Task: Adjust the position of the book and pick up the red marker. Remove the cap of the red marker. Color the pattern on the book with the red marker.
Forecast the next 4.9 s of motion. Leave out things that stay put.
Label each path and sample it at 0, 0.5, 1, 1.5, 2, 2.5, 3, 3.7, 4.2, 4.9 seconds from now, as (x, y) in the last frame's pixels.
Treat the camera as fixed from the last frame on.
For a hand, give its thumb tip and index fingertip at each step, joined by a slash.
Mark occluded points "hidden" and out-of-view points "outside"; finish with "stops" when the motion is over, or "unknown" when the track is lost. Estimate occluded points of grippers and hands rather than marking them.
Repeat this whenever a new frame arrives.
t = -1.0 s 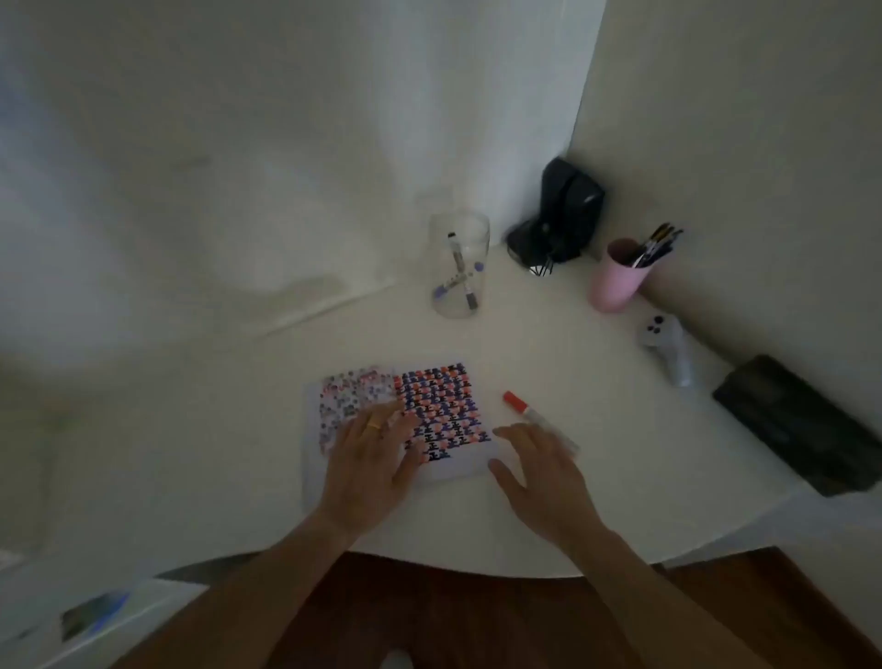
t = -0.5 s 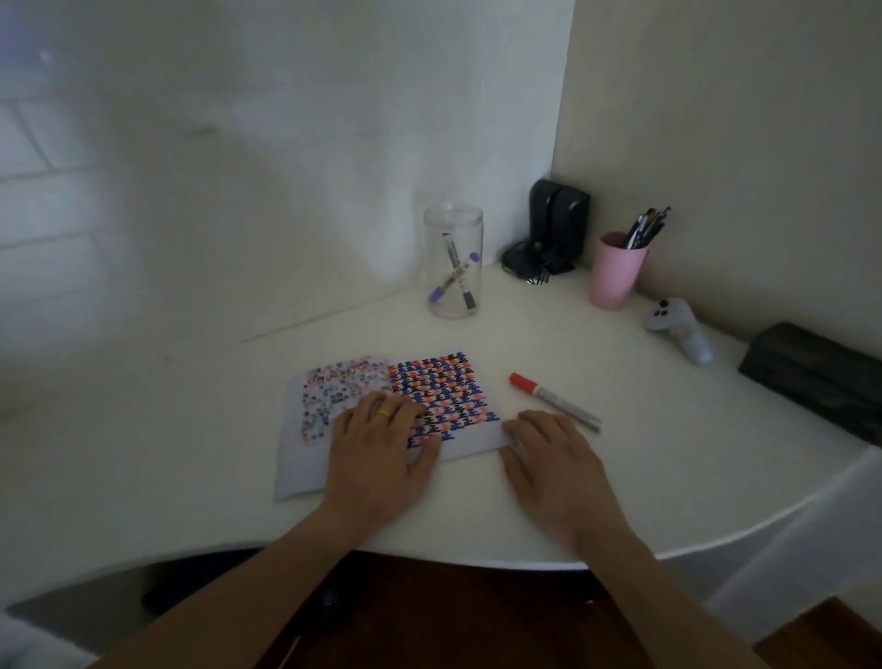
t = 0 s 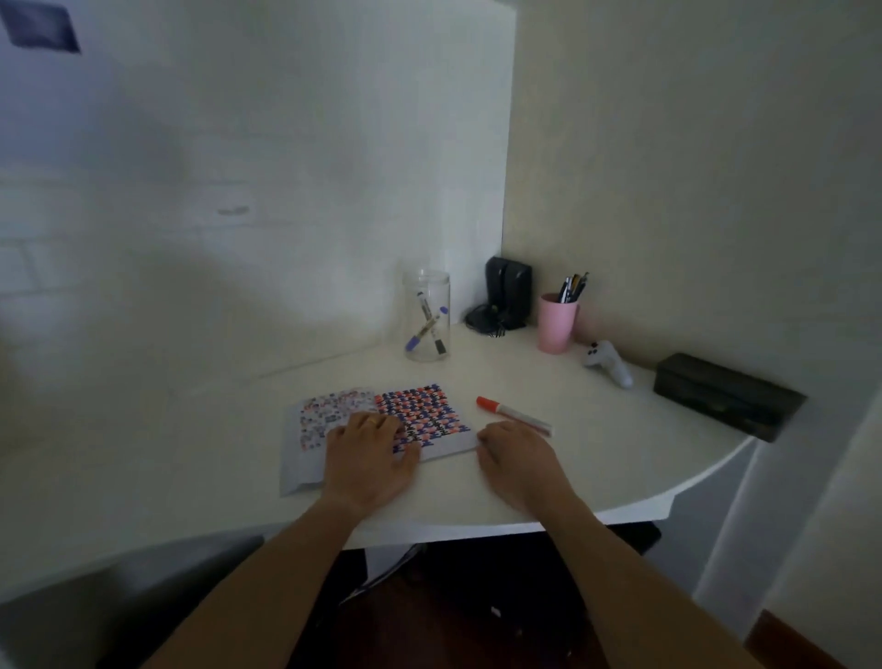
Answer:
red marker with white barrel: (514, 415) (513, 412) (429, 374) (441, 365) (444, 363) (470, 358) (471, 357) (479, 412) stops
red marker cap: (488, 404) (488, 403) (403, 374) (414, 383) (418, 380) (412, 386) (406, 412) stops
left hand: (415, 446)/(398, 439) (413, 440)/(398, 433) (402, 389)/(390, 370) (417, 376)/(416, 367) (414, 387)/(407, 385) (409, 401)/(403, 385) (407, 405)/(408, 403) stops
right hand: (484, 444)/(483, 444) (513, 419)/(519, 393) (430, 373)/(438, 364) (430, 358)/(425, 373) (426, 355)/(422, 378) (453, 349)/(445, 367) (450, 359)/(442, 363) (449, 422)/(447, 422) stops

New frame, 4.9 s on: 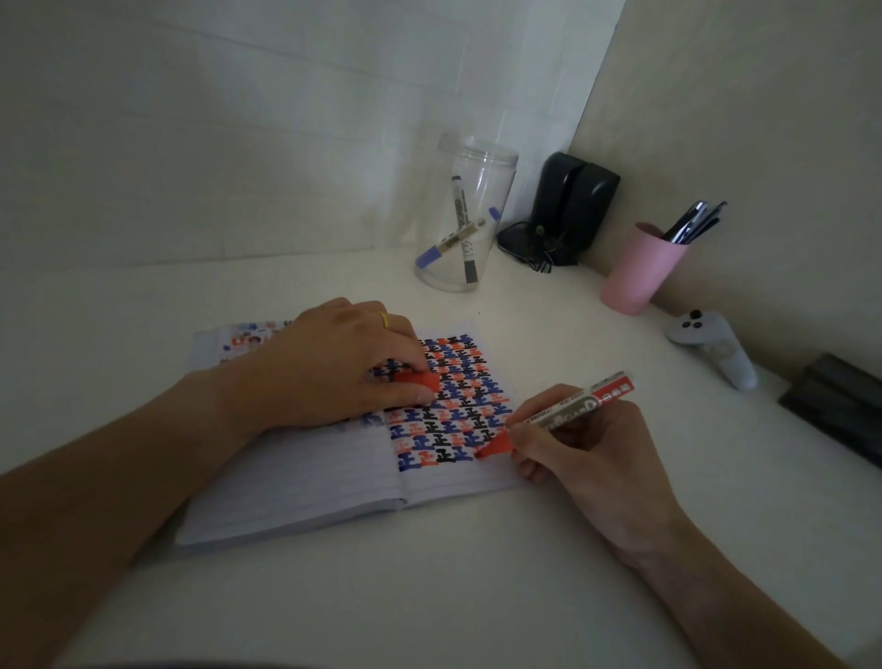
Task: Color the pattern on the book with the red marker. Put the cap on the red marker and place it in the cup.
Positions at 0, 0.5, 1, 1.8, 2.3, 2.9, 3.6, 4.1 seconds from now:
red marker with white barrel: (557, 415) (565, 410) (525, 318) (484, 321) (475, 309) (477, 315) (527, 199) (475, 163)
red marker cap: (418, 381) (417, 381) (423, 377) (420, 331) (427, 334) (430, 339) (472, 236) (450, 195)
left hand: (439, 388)/(438, 374) (441, 389)/(438, 374) (443, 380)/(431, 371) (439, 339)/(421, 326) (448, 341)/(429, 339) (447, 342)/(423, 359) (422, 353)/(423, 358) (422, 353)/(422, 361)
right hand: (512, 430)/(511, 431) (524, 427)/(521, 433) (493, 311)/(491, 307) (470, 322)/(460, 311) (478, 304)/(521, 271) (477, 308)/(519, 280) (546, 187)/(593, 158) (498, 129)/(501, 116)

